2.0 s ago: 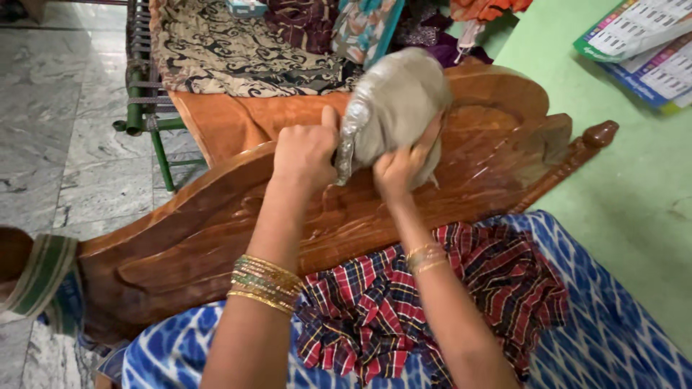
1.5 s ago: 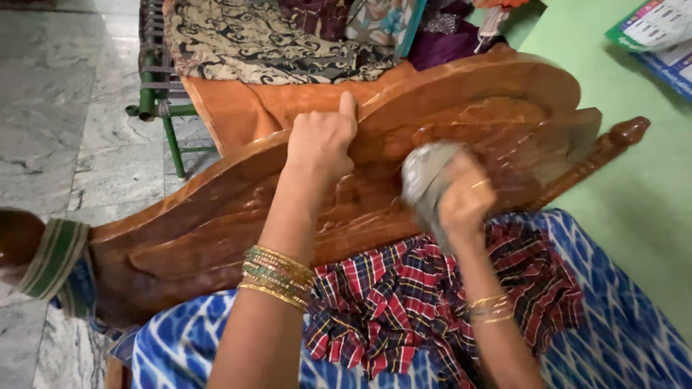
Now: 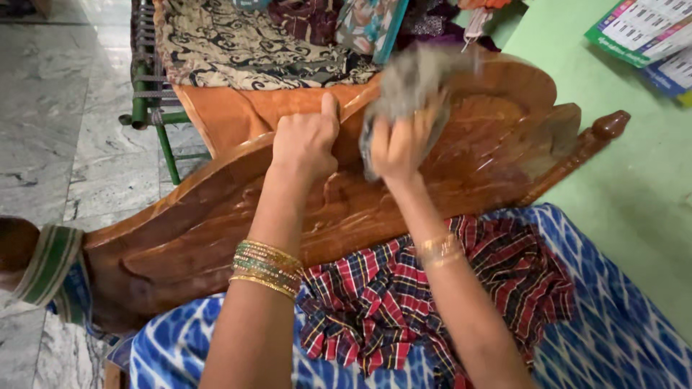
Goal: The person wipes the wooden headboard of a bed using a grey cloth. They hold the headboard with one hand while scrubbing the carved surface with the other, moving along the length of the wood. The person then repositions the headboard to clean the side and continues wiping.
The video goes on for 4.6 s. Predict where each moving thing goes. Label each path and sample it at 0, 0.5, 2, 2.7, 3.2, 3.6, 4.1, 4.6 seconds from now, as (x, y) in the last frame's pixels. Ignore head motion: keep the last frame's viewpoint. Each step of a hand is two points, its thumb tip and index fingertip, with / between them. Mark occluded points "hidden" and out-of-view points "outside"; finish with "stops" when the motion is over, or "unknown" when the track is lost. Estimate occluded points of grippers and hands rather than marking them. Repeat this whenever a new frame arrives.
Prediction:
grey cloth: (409, 95) (407, 110) (314, 174) (123, 263) (248, 154) (201, 195) (182, 226) (270, 162)
left hand: (322, 156)/(324, 114) (307, 142)/(305, 128) (23, 200)/(14, 207) outside outside outside outside outside
right hand: (383, 116)/(393, 86) (350, 76)/(376, 74) (227, 141)/(237, 146) (49, 295)/(21, 256) (261, 176)/(253, 139) (151, 248)/(168, 216) (198, 240)/(180, 218) (251, 146)/(274, 109)

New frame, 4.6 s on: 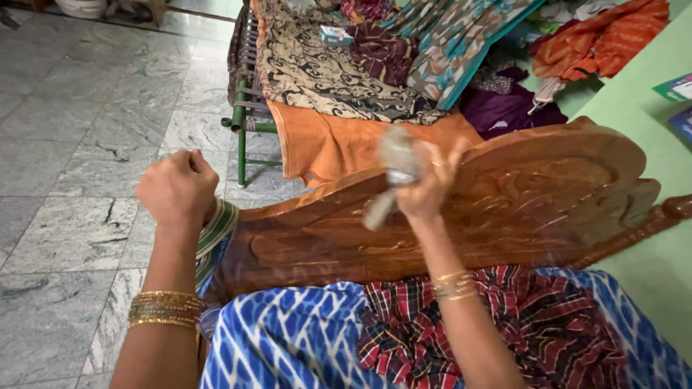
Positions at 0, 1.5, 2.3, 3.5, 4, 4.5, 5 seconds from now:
grey cloth: (396, 171) (412, 175) (429, 193) (419, 173) (426, 203) (425, 181) (400, 216)
left hand: (196, 152)/(190, 167) (191, 151)/(184, 160) (187, 156)/(183, 160) (181, 167)/(177, 166) (184, 165)/(181, 166) (185, 168)/(182, 167) (187, 159)/(183, 158)
right hand: (385, 158)/(409, 136) (406, 145)/(410, 151) (430, 159)/(430, 154) (420, 185)/(440, 156) (419, 179)/(431, 151) (429, 169)/(437, 158) (396, 231)/(412, 210)

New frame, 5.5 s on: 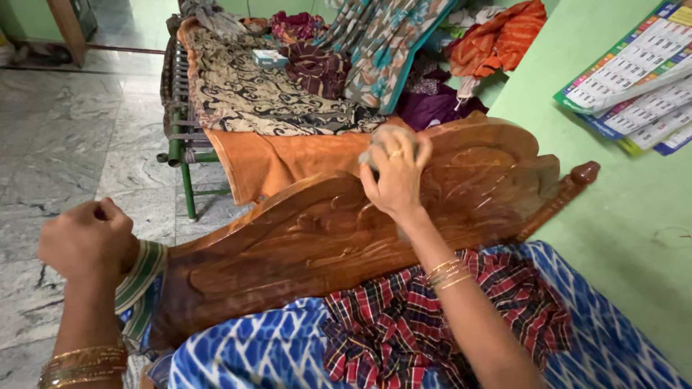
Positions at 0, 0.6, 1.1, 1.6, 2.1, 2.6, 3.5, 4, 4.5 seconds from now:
grey cloth: (387, 149) (473, 137) (432, 157) (424, 142) (431, 139) (489, 128) (501, 186) (501, 187) (503, 181)
left hand: (104, 213)/(101, 212) (102, 219)/(100, 218) (109, 220)/(106, 219) (154, 190)/(145, 211) (376, 119)/(369, 126) (380, 118)/(363, 141) (378, 122)/(363, 141) stops
right hand: (370, 161)/(374, 149) (491, 97)/(487, 105) (424, 116)/(427, 126) (398, 119)/(406, 128) (393, 116)/(403, 125) (516, 96)/(514, 95) (527, 153)/(525, 146) (527, 151)/(527, 145) (531, 153)/(532, 146)

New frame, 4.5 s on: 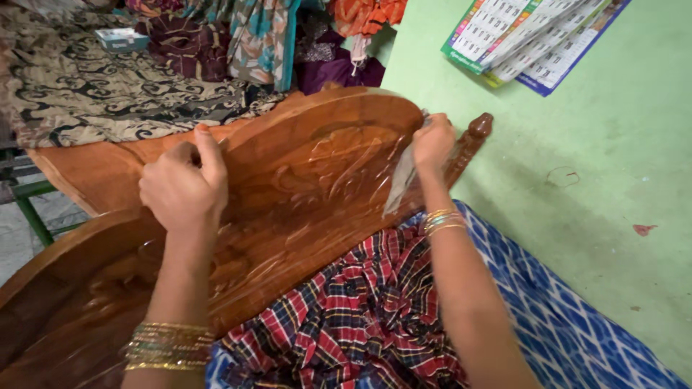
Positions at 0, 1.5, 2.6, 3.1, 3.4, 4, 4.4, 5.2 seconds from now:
grey cloth: (409, 162) (335, 155) (287, 144) (284, 108) (297, 96) (412, 154) (420, 93) (315, 121)
left hand: (203, 125)/(199, 153) (208, 128)/(212, 170) (163, 119)/(181, 111) (168, 127)/(160, 116) (174, 127)/(169, 124) (175, 123)/(173, 133) (184, 134)/(180, 129) (158, 186)/(131, 206)
right hand: (432, 125)/(432, 117) (281, 170)/(305, 138) (193, 142)/(207, 150) (281, 96)/(294, 105) (294, 84)/(307, 90) (434, 103)/(419, 107) (362, 66)/(370, 80) (239, 115)/(243, 106)

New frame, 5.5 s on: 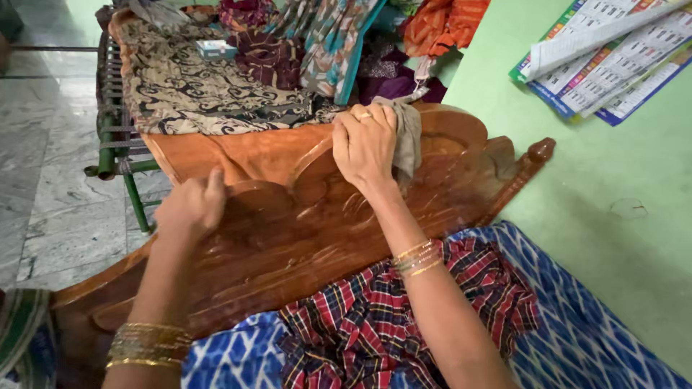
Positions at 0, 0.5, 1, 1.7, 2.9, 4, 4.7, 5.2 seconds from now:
grey cloth: (398, 135) (380, 141) (342, 157) (330, 184) (92, 306) (189, 254) (279, 197) (244, 242)
left hand: (218, 172)/(211, 187) (208, 174)/(195, 195) (206, 175)/(201, 196) outside outside outside outside outside
right hand: (337, 121)/(339, 122) (310, 130)/(316, 130) (262, 162)/(276, 169) (246, 170)/(245, 173) (79, 255)/(80, 230) (198, 257)/(198, 238) (296, 142)/(266, 94) (209, 207)/(240, 205)

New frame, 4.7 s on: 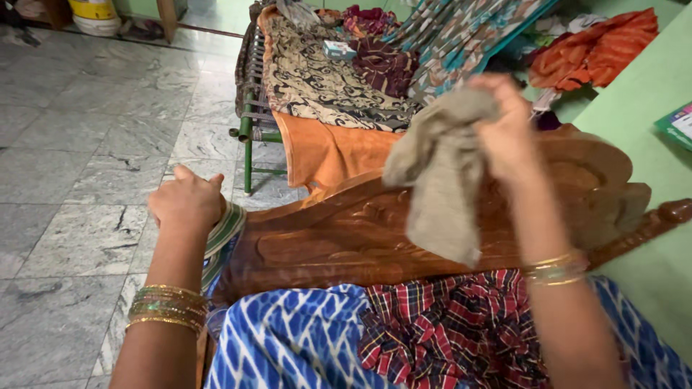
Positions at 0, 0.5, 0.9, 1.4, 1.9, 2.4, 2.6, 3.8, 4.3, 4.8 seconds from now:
grey cloth: (443, 168) (394, 197) (378, 197) (341, 215) (214, 212) (223, 189) (225, 186) (225, 202) (411, 183) (424, 180)
left hand: (221, 177)/(178, 181) (222, 175)/(179, 174) (217, 175)/(199, 176) (185, 175)/(213, 187) (112, 229)/(190, 204) (53, 165)/(107, 168) (60, 156)/(116, 153) (239, 140)/(210, 148) (220, 155)/(211, 150) (207, 166)/(200, 168)
right hand: (473, 125)/(467, 81) (379, 162)/(397, 168) (330, 178)/(352, 181) (287, 195)/(307, 194) (183, 223)/(187, 198) (194, 180)/(207, 176) (174, 196)/(201, 186) (198, 213)/(202, 169) (405, 162)/(414, 137) (376, 151)/(395, 162)

